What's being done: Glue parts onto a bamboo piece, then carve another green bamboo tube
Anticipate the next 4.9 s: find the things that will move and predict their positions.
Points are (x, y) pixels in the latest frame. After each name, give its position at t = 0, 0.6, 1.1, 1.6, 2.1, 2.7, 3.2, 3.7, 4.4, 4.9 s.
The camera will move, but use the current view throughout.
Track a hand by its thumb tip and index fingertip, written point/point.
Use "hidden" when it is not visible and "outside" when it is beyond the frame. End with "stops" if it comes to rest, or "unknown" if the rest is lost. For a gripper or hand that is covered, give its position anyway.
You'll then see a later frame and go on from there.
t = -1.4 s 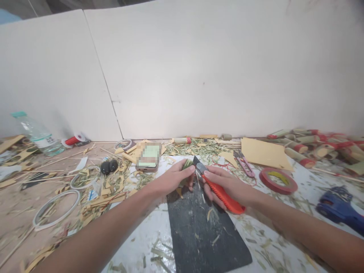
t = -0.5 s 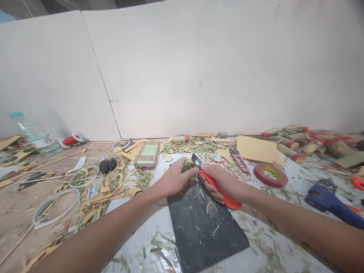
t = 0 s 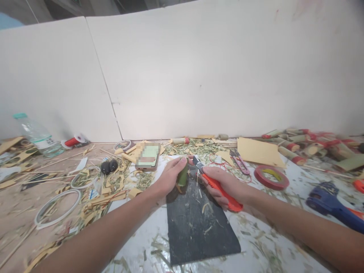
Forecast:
orange utility knife: (217, 188) (218, 189) (220, 195) (219, 193) (218, 190) (218, 195) (218, 190) (221, 194) (222, 195) (220, 193)
left hand: (187, 157)/(193, 166) (196, 170)/(193, 156) (203, 176)/(198, 171) unknown
right hand: (202, 168)/(207, 184) (202, 169)/(208, 187) (197, 176)/(211, 192) (199, 174)/(210, 192) (200, 172)/(209, 189) (198, 176)/(209, 192) (200, 173)/(212, 193) (198, 177)/(210, 193) (199, 180)/(212, 196) (200, 171)/(208, 187)

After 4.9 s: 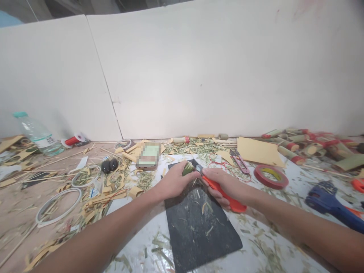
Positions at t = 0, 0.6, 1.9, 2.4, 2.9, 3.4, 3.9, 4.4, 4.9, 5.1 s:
orange utility knife: (220, 191) (219, 188) (215, 182) (213, 185) (217, 182) (219, 183) (216, 190) (216, 185) (213, 166) (211, 170)
black rectangular mat: (199, 217) (202, 212) (200, 202) (199, 201) (196, 194) (198, 197) (198, 201) (197, 201) (197, 195) (197, 195)
left hand: (201, 173)/(193, 175) (203, 181)/(199, 165) (204, 176)/(197, 168) (202, 171)/(192, 173) (196, 169)/(192, 170) (201, 169)/(190, 173) (205, 179)/(196, 175) (201, 171)/(190, 174) (195, 176)/(189, 179) (193, 179)/(190, 180)
right hand: (200, 170)/(208, 186) (200, 176)/(213, 190) (199, 168)/(213, 183) (196, 168)/(210, 183) (200, 167)/(211, 183) (199, 165)/(211, 183) (197, 174)/(208, 188) (202, 164)/(209, 182) (200, 171)/(204, 175) (201, 177)/(212, 181)

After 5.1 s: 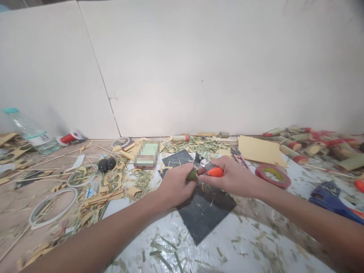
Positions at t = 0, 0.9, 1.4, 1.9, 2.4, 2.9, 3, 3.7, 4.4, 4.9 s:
green bamboo tube: (192, 175) (192, 176) (189, 169) (188, 170) (186, 178) (184, 175) (185, 176) (185, 182) (184, 175) (190, 179)
orange utility knife: (212, 171) (212, 172) (218, 157) (224, 189) (225, 199) (224, 193) (223, 198) (222, 201) (217, 159) (216, 169)
black rectangular mat: (197, 196) (197, 196) (197, 196) (197, 196) (197, 196) (197, 196) (197, 196) (199, 199) (201, 201) (206, 202)
left hand: (193, 180)/(190, 181) (193, 179)/(192, 182) (193, 174)/(194, 171) (203, 179)/(194, 174) (209, 195)/(187, 186) (206, 186)/(185, 183) (208, 193)/(188, 184) (211, 200)/(183, 190) (186, 158)/(196, 178) (193, 163)/(201, 183)
right hand: (201, 178)/(213, 182) (200, 175)/(218, 181) (207, 160)/(212, 165) (201, 173)/(216, 191) (199, 183)/(213, 204) (201, 176)/(218, 197) (198, 181)/(217, 202) (198, 186)/(216, 206) (203, 163)/(204, 163) (207, 171)/(222, 176)

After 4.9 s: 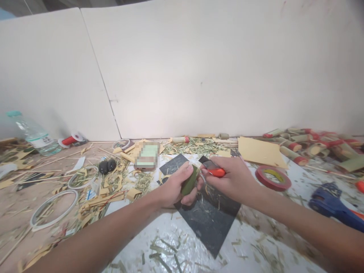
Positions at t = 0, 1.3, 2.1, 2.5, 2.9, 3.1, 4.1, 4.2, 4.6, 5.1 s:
green bamboo tube: (189, 180) (185, 171) (191, 172) (191, 171) (190, 169) stops
orange utility knife: (216, 171) (212, 165) (209, 174) (216, 183) (215, 180) stops
black rectangular mat: (205, 203) (202, 201) (199, 210) (198, 200) (198, 197) stops
left hand: (192, 165)/(200, 184) (190, 167)/(191, 161) (201, 188)/(195, 161) (202, 184)/(193, 160) (197, 185)/(192, 160) (196, 184)/(190, 159) (200, 185)/(190, 158) stops
right hand: (207, 172)/(221, 177) (202, 166)/(205, 168) (202, 174)/(209, 184) (205, 183)/(210, 191) (206, 183)/(217, 187) stops

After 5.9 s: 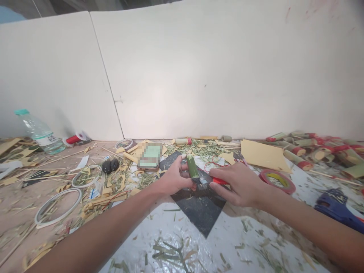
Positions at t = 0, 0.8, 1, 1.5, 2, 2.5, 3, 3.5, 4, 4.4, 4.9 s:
green bamboo tube: (192, 169) (192, 170) (192, 169) (200, 178) (203, 183) (195, 171) (193, 167) (195, 169) (194, 169) (194, 171) (196, 173)
orange utility knife: (218, 181) (218, 181) (218, 181) (234, 154) (228, 161) (219, 177) (218, 179) (219, 183) (218, 185) (218, 186) (225, 171)
black rectangular mat: (200, 195) (199, 194) (199, 194) (203, 203) (200, 199) (201, 200) (200, 194) (199, 195) (199, 195) (198, 197) (199, 201)
left hand: (201, 186)/(193, 162) (201, 186)/(193, 160) (202, 186)/(193, 160) (212, 196)/(202, 169) (208, 205)/(205, 175) (204, 190)/(197, 156) (206, 185)/(195, 158) (207, 189)/(197, 158) (204, 189)/(198, 159) (204, 191)/(196, 158) (207, 190)/(197, 159)
right hand: (211, 184)/(220, 187) (210, 183)/(220, 185) (209, 183)/(218, 185) (226, 154)/(237, 162) (211, 159)/(214, 164) (208, 178)/(222, 185) (207, 182)/(219, 187) (208, 186)/(214, 191) (208, 188)/(220, 193) (208, 191)/(215, 192) (214, 171)/(225, 178)

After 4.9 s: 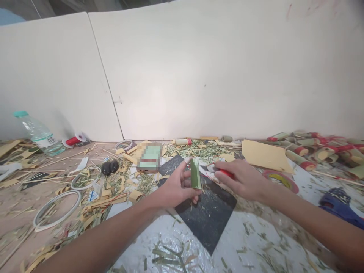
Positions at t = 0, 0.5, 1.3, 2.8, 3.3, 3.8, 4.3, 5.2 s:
green bamboo tube: (196, 175) (194, 172) (193, 172) (193, 171) (192, 171) (193, 172) (193, 177) (188, 174)
orange utility knife: (226, 173) (219, 188) (219, 188) (218, 186) (218, 188) (219, 185) (219, 176) (211, 193)
black rectangular mat: (200, 203) (199, 202) (199, 200) (199, 204) (198, 202) (198, 201) (203, 210) (200, 212)
left hand: (207, 193)/(197, 160) (205, 193)/(196, 160) (202, 193)/(194, 158) (205, 190)/(193, 155) (206, 191)/(195, 157) (207, 194)/(197, 160) (200, 193)/(196, 157) (202, 196)/(187, 156)
right hand: (214, 173)/(225, 180) (208, 192)/(216, 195) (208, 191)/(214, 195) (208, 187)/(220, 191) (206, 191)/(215, 196) (208, 186)/(217, 188) (209, 174)/(217, 180) (201, 195)/(211, 199)

